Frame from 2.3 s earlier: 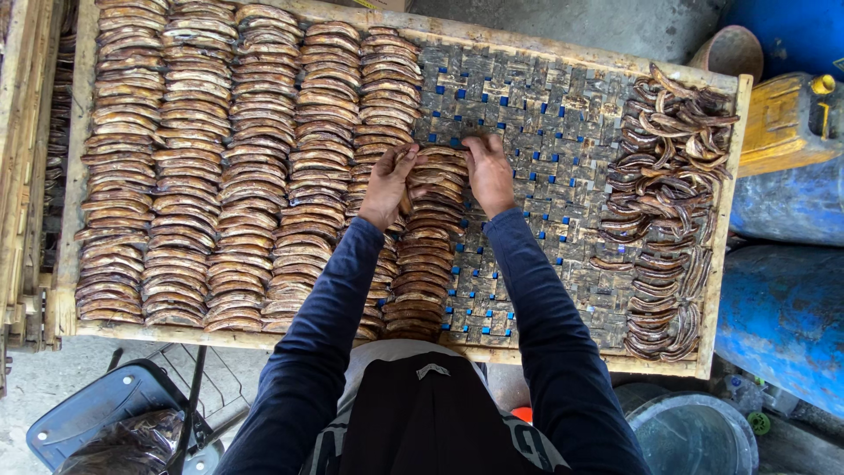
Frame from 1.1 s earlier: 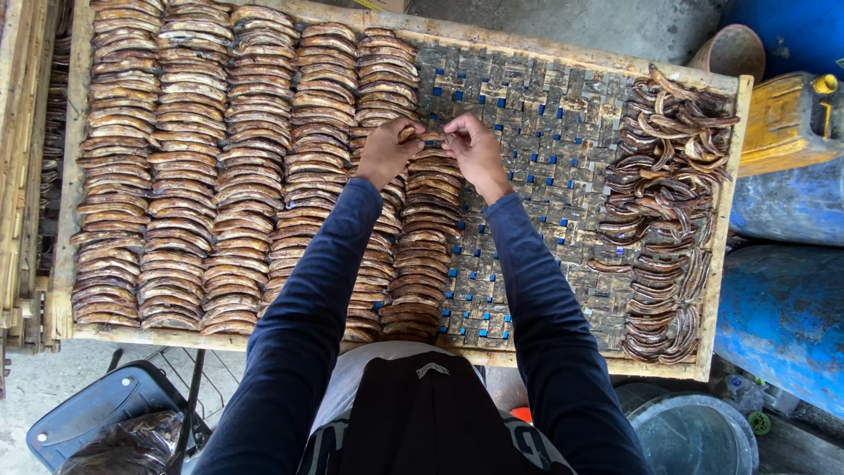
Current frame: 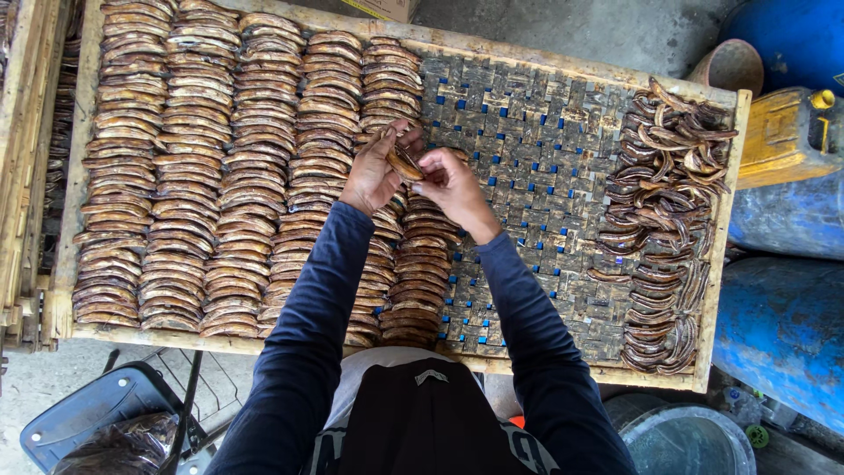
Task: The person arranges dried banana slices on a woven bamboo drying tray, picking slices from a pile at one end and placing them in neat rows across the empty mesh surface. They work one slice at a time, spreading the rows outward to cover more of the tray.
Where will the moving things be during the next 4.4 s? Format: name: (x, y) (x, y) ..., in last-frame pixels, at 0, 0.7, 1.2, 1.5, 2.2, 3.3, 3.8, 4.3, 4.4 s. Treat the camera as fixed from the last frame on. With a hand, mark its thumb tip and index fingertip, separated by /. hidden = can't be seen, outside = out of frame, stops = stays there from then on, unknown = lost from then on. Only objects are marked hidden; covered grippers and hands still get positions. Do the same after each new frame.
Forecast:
dried banana slice: (406, 166) (443, 127) (434, 141) (428, 143) hidden hidden hidden hidden hidden
dried banana slice: hidden (407, 139) (412, 147) (415, 151) (421, 161) (437, 125) stops
left hand: (387, 131)/(405, 124) (440, 135)/(434, 133) (423, 138)/(425, 129) (406, 134)/(405, 127) (418, 136)/(414, 113) (438, 142)/(433, 92) (424, 132)/(431, 102) (418, 115)/(420, 110) (417, 123)/(416, 119)
right hand: (414, 185)/(420, 164) (451, 129)/(452, 114) (451, 140)/(448, 135) (448, 140)/(445, 134) (433, 157)/(434, 132) (448, 124)/(448, 117) (454, 125)/(456, 122) (466, 126)/(465, 122) (465, 129)/(465, 125)

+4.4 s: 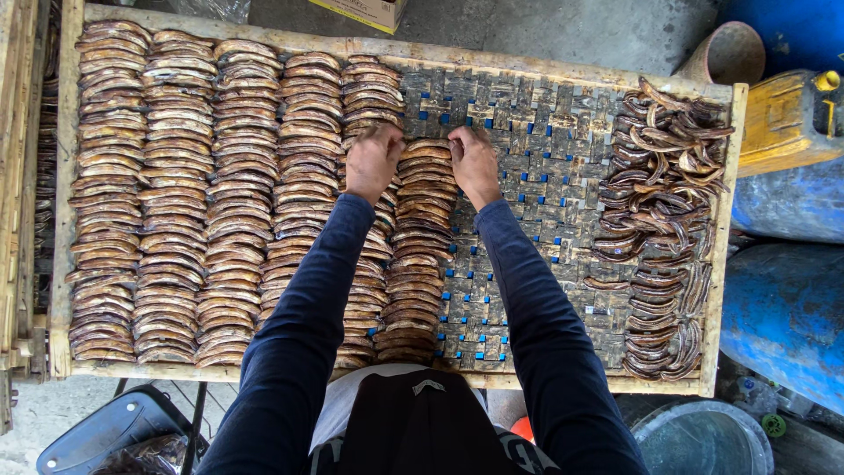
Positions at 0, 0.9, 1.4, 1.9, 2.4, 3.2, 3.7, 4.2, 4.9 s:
handful of dried banana slices: hidden hidden hidden (688, 151) (698, 153) (484, 286) (463, 281) (429, 266) (380, 295)
dried banana slice: hidden hidden hidden hidden hidden hidden hidden (496, 189) (423, 132)
left hand: (402, 138)/(401, 134) (401, 154)/(404, 143) (393, 246)/(392, 237) (387, 324)/(388, 316) (406, 348)/(404, 339) (472, 253)/(503, 259) (460, 271)/(482, 251) (438, 255)/(443, 244) (405, 295)/(396, 286)
right hand: (452, 140)/(452, 136) (457, 157)/(453, 152) (591, 220)/(608, 209) (646, 164)/(702, 135) (684, 149)/(703, 146) (498, 317)/(486, 289) (479, 248)/(472, 232) (506, 173)/(505, 164) (420, 129)/(414, 123)

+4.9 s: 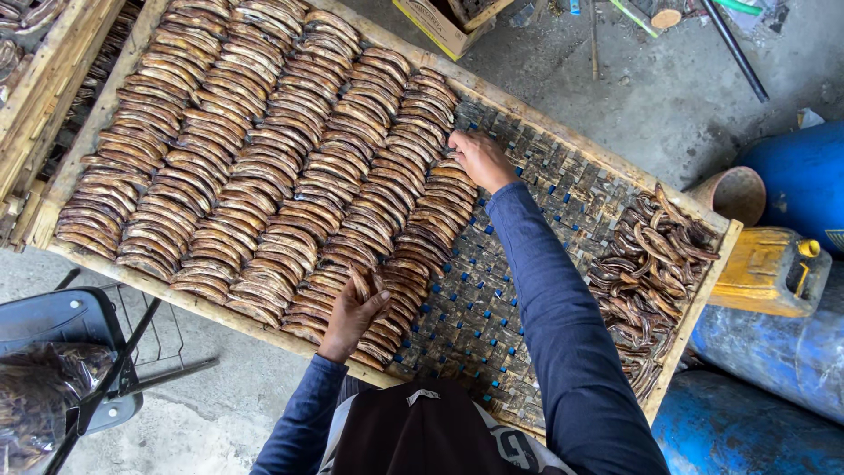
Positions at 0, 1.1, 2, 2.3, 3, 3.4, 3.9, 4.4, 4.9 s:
handful of dried banana slices: (364, 285) (413, 232) (407, 230) (413, 225) (402, 243) (402, 242) (410, 229) (410, 236) (417, 225)
dried banana slice: hidden (453, 214) (460, 150) (463, 153) (463, 153) hidden hidden hidden hidden
left hand: (387, 293)/(381, 282) (423, 226)/(427, 217) (417, 225)/(413, 219) (422, 217)/(417, 213) (409, 232)/(410, 225) (407, 232)/(409, 226) (410, 221)/(412, 219) (405, 229)/(415, 217) (420, 220)/(418, 218)
right hand: (456, 152)/(453, 146) (468, 203)/(463, 204) (471, 148)/(468, 140) (467, 167)/(470, 154) (471, 137)/(469, 132) (469, 146)/(467, 141) (441, 208)/(438, 196) (470, 139)/(470, 132) (486, 133)/(483, 127)

